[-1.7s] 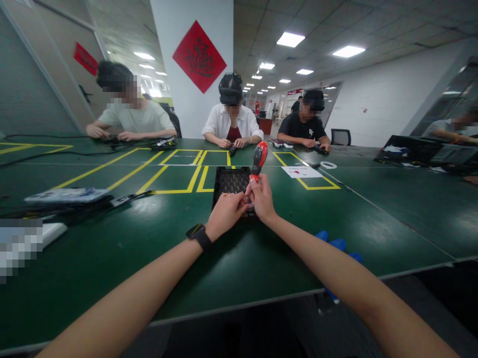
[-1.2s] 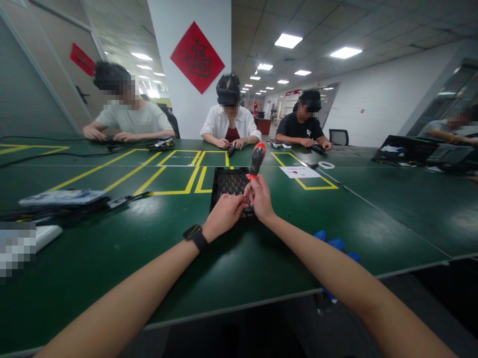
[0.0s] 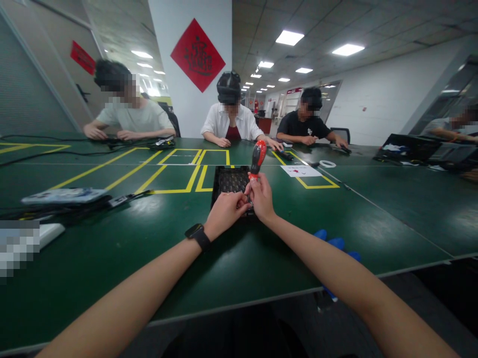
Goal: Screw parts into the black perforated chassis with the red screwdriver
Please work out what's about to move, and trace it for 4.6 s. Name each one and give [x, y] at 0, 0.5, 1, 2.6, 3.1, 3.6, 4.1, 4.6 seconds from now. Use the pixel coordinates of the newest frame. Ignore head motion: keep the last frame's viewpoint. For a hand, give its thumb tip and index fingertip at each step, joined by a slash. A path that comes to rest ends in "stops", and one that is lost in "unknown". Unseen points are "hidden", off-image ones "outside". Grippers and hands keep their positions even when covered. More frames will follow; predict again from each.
red and black screwdriver: [256, 166] [256, 166] [256, 166] [243, 154] [200, 181] [205, 183] stops
left hand: [249, 205]/[246, 206] [248, 203]/[248, 206] [249, 206]/[246, 208] [229, 182]/[226, 189] [200, 192]/[199, 199] stops
right hand: [254, 179]/[250, 177] [256, 177]/[249, 177] [253, 179]/[252, 176] [271, 172]/[264, 169] [273, 175]/[265, 186] [257, 175]/[258, 184] [257, 176]/[263, 182] [259, 184]/[260, 186]

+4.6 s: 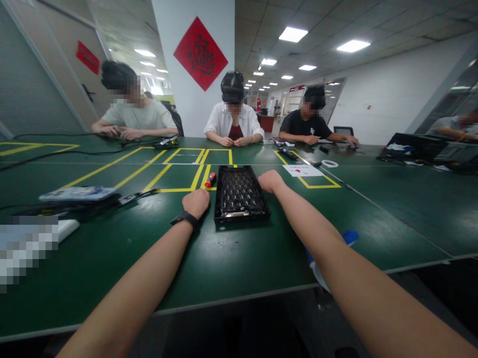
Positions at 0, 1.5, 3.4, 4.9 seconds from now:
black perforated chassis: [240, 194] [238, 194] [354, 204] [354, 204]
small brass-colored metal part: [237, 214] [237, 214] [376, 227] [384, 232]
right hand: [262, 183]/[262, 185] [255, 184]/[257, 183] [371, 228]/[384, 230] [386, 226]/[388, 226]

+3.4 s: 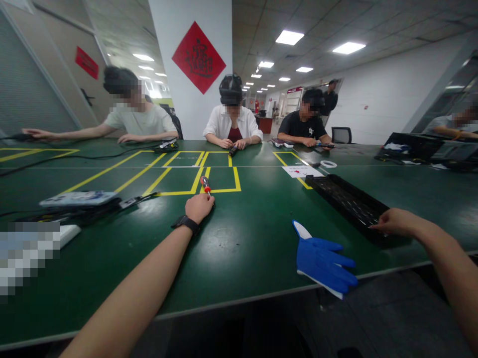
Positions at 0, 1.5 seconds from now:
right hand: [370, 227]/[384, 230] [385, 225]/[387, 225]

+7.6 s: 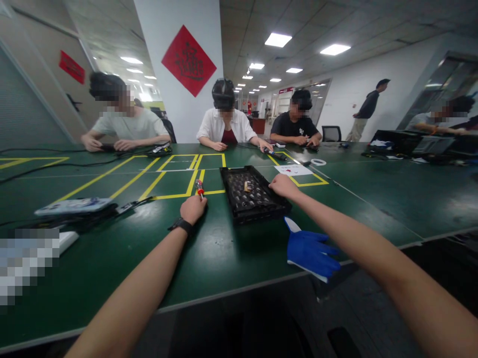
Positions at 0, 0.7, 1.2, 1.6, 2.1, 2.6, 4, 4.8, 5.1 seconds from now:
red and black screwdriver: [200, 190] [214, 161] [240, 180] [256, 191] hidden hidden [253, 191] stops
black perforated chassis: [252, 194] [226, 204] [225, 199] stops
small brass-colored metal part: [247, 186] [247, 186] [247, 186] [247, 186] [227, 194] [227, 189] [222, 217] stops
left hand: [207, 198]/[204, 206] [212, 187]/[207, 191] [210, 187]/[209, 184] [207, 194]/[210, 184] [207, 194]/[209, 185] [207, 193]/[210, 185] stops
right hand: [271, 187]/[271, 189] [233, 183]/[237, 181] unknown

